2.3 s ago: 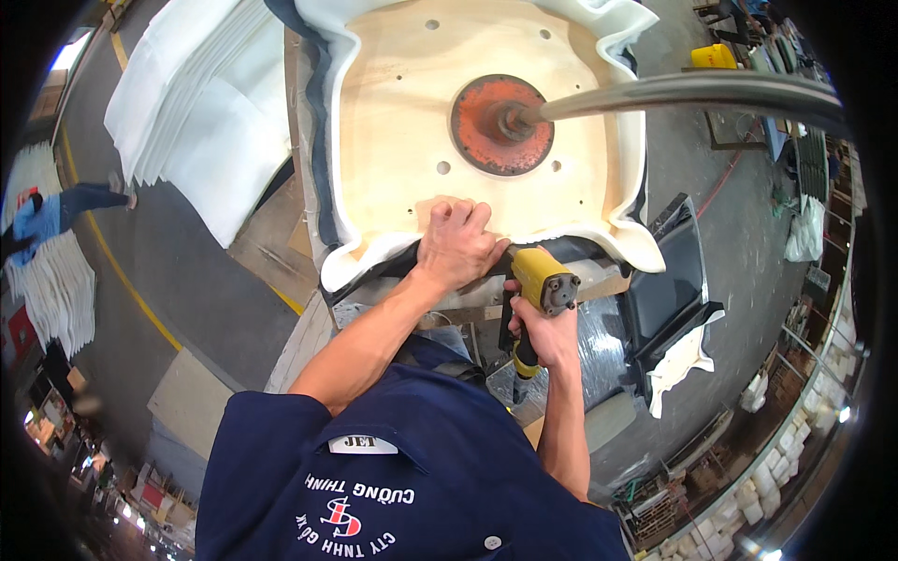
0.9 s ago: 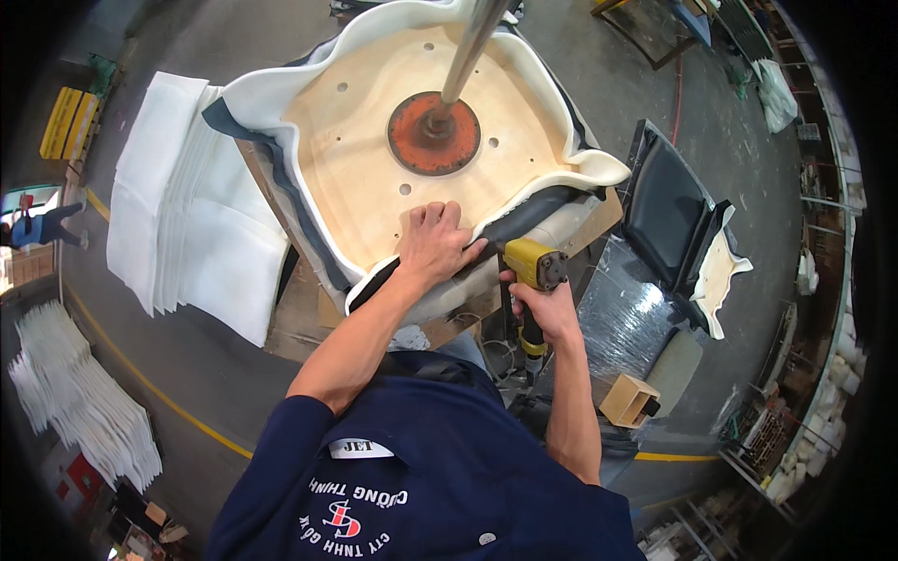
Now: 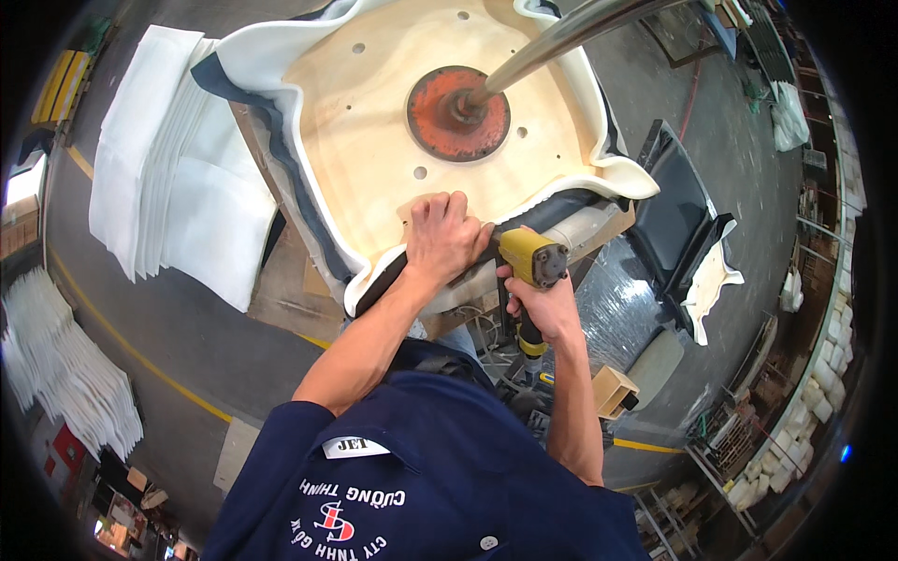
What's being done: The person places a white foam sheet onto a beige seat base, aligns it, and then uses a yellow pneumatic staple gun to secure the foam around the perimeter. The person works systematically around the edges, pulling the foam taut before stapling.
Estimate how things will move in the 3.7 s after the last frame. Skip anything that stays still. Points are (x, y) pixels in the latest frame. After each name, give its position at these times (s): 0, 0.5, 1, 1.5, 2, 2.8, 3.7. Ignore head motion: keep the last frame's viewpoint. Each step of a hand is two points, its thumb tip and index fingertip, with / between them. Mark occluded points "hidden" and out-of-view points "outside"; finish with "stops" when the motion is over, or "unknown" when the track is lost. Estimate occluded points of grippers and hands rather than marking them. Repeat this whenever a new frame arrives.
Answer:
yellow pneumatic staple gun: (530, 262) (532, 263) (530, 269) (523, 264) (525, 271) (500, 267) (505, 265)
left hand: (487, 230)/(469, 230) (487, 232)/(472, 235) (476, 240)/(462, 227) (474, 241)/(462, 237) (477, 253)/(473, 193) (470, 251)/(476, 199) (464, 256)/(472, 198)
right hand: (511, 281)/(520, 234) (509, 286)/(520, 237) (510, 286)/(524, 236) (501, 285)/(510, 238) (501, 290)/(516, 238) (480, 287)/(492, 241) (480, 288)/(493, 243)

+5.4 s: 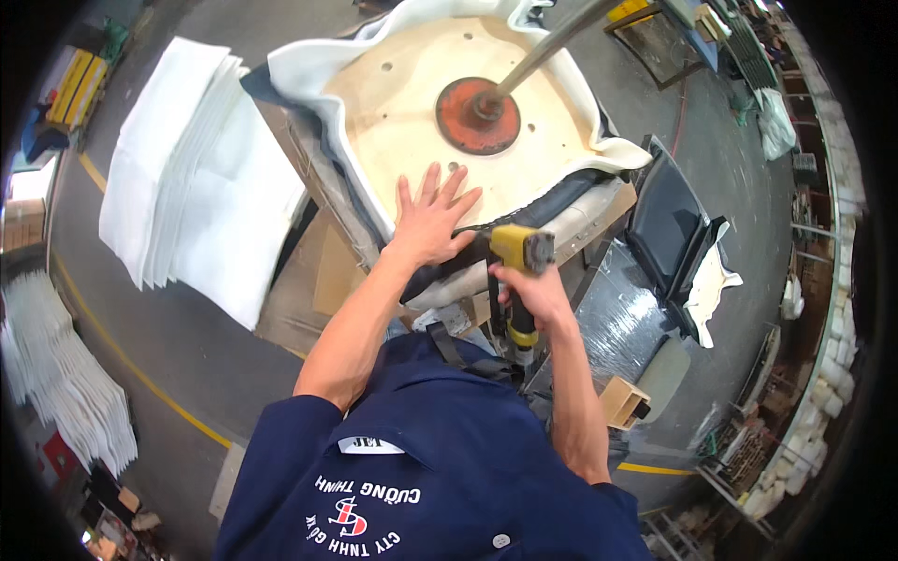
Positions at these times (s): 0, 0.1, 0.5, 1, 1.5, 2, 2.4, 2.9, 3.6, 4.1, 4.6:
yellow pneumatic staple gun: (519, 255) (524, 259) (528, 351) (545, 356) (533, 372) (535, 353) (585, 303) (567, 281) (568, 248) (561, 241) (561, 230)
plywood seat with white foam and black cover: (456, 129) (458, 121) (465, 127) (473, 122) (491, 137) (480, 132) (481, 133) (467, 130) (464, 137) (461, 135) (468, 129)
left hand: (473, 232)/(485, 185) (462, 228)/(475, 186) (458, 227)/(468, 188) (494, 217)/(481, 176) (494, 254)/(486, 228) (527, 227)/(518, 219) (541, 234)/(530, 219) (530, 238)/(514, 223) (529, 231)/(513, 218) (524, 223)/(515, 212) (525, 206)/(523, 193)
right hand: (501, 269)/(504, 254) (502, 272)/(507, 244) (515, 362)/(540, 330) (533, 362)/(556, 345) (521, 371)/(529, 368) (521, 353)/(532, 349) (566, 310)/(593, 280) (550, 288)/(570, 254) (549, 257)/(551, 250) (544, 252)/(546, 242) (547, 245)/(549, 224)

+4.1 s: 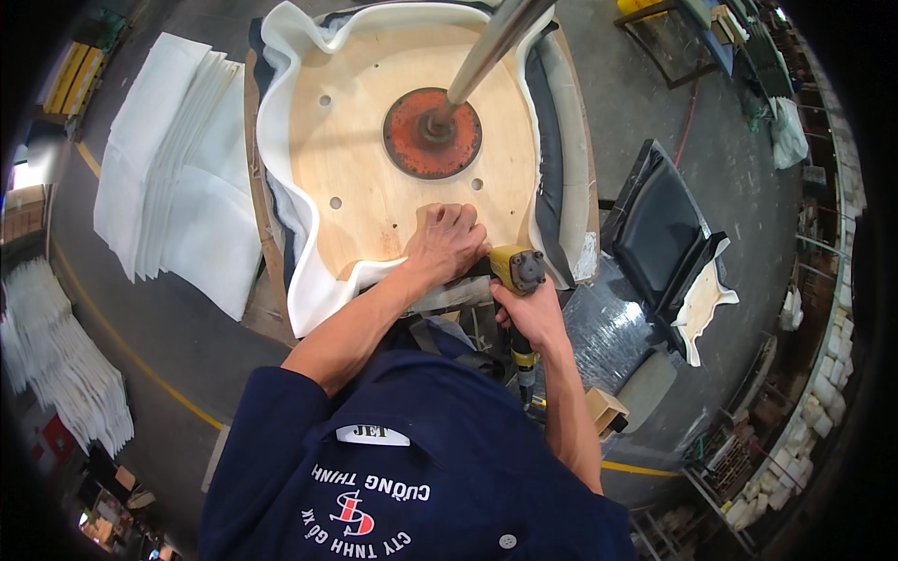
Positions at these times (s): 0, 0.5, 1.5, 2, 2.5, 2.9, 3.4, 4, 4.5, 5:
yellow pneumatic staple gun: (516, 275) (515, 265) (516, 291) (478, 302) (473, 278) (528, 290) (526, 291) (531, 274) (520, 266) (511, 261)
left hand: (481, 250)/(471, 238) (482, 233)/(479, 219) (427, 277)/(407, 267) (434, 272)/(422, 267) (445, 267)/(441, 255) (423, 259)/(408, 251) (473, 261)/(474, 202) (490, 257)/(485, 200) (489, 256)/(490, 203) (478, 255)/(491, 200)
right hand: (494, 289)/(501, 274) (494, 283)/(503, 256) (498, 303)/(521, 266) (452, 314)/(477, 272) (450, 295)/(462, 271) (505, 297)/(508, 292) (506, 294)/(511, 285) (508, 281)/(508, 277) (498, 277)/(498, 271) (488, 275)/(490, 269)

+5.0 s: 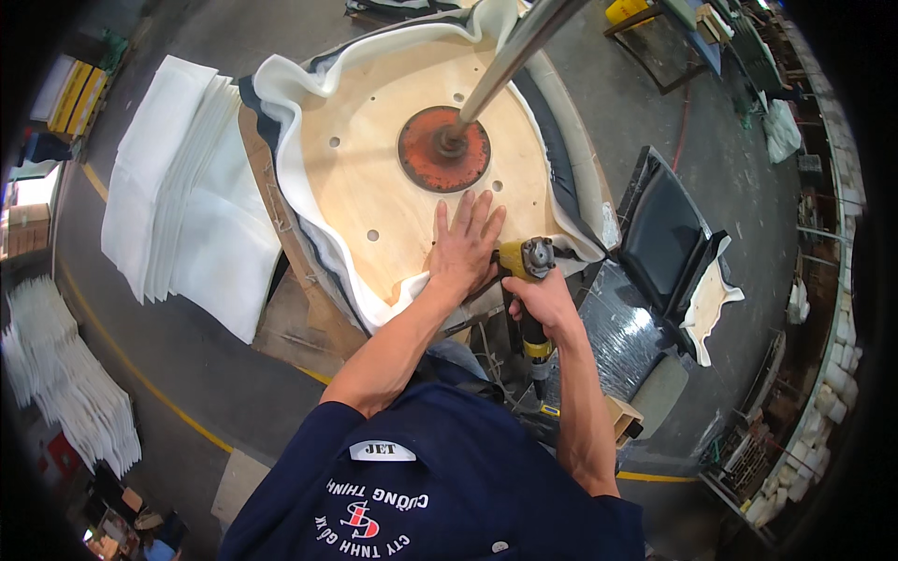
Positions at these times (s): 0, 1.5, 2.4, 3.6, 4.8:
yellow pneumatic staple gun: (525, 265) (521, 259) (508, 271) (541, 293) (501, 396)
left hand: (492, 264)/(501, 209) (489, 271)/(486, 209) (479, 263)/(484, 213) (482, 259)/(479, 214) (442, 306)/(426, 280)
right hand: (504, 280)/(505, 274) (501, 278)/(502, 272) (488, 289)/(488, 281) (515, 306)/(543, 259) (485, 397)/(519, 366)

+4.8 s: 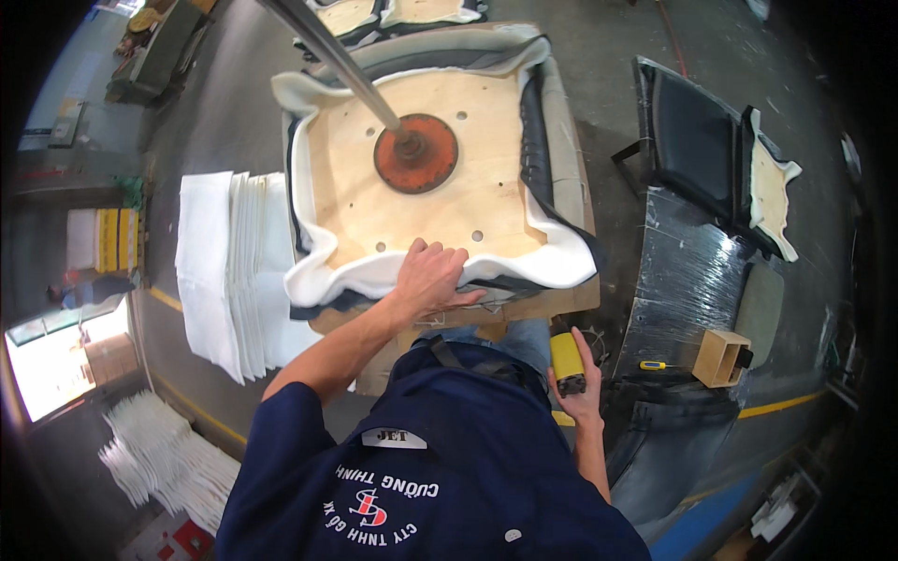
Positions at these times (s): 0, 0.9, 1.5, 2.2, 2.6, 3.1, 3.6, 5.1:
yellow pneumatic staple gun: (567, 363) (531, 292) (559, 298) (539, 284) (505, 260) (507, 246) (495, 294) (482, 283)
left hand: (477, 292)/(453, 273) (485, 260)/(479, 235) (492, 262)/(482, 249) (498, 256)/(488, 244) (488, 249)/(481, 235) (473, 247)/(476, 227) (432, 314)/(413, 277) (465, 259)/(445, 248)
right hand: (551, 369)/(575, 327) (520, 308)/(531, 249) (542, 316)/(557, 260) (526, 302)/(535, 245) (505, 283)/(511, 230) (509, 265)/(515, 217) (501, 314)/(501, 253) (459, 305)/(476, 255)

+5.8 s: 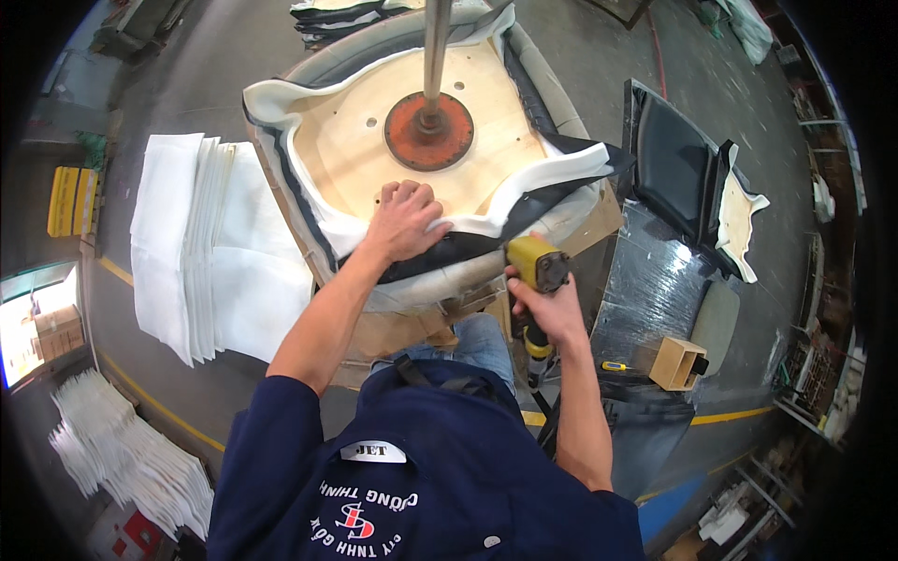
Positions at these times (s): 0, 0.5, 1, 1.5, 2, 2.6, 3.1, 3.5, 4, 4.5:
yellow pneumatic staple gun: (536, 268) (544, 236) (537, 230) (541, 224) (537, 226) (532, 239) (527, 241) (539, 253) (535, 247) (528, 239)
left hand: (444, 228)/(435, 214) (494, 242)/(466, 216) (498, 227)/(477, 220) (502, 214)/(481, 211) (501, 217)/(481, 214) (485, 244)/(471, 228) (485, 234)/(471, 222) (491, 234)/(472, 213) (485, 238)/(471, 220) (483, 229)/(468, 219)
right hand: (511, 282)/(528, 234) (524, 251)/(531, 215) (518, 249)/(528, 210) (523, 247)/(531, 204) (517, 247)/(522, 205) (516, 260)/(521, 214) (509, 264)/(515, 217) (520, 271)/(529, 220) (515, 270)/(521, 217) (508, 259)/(513, 212)

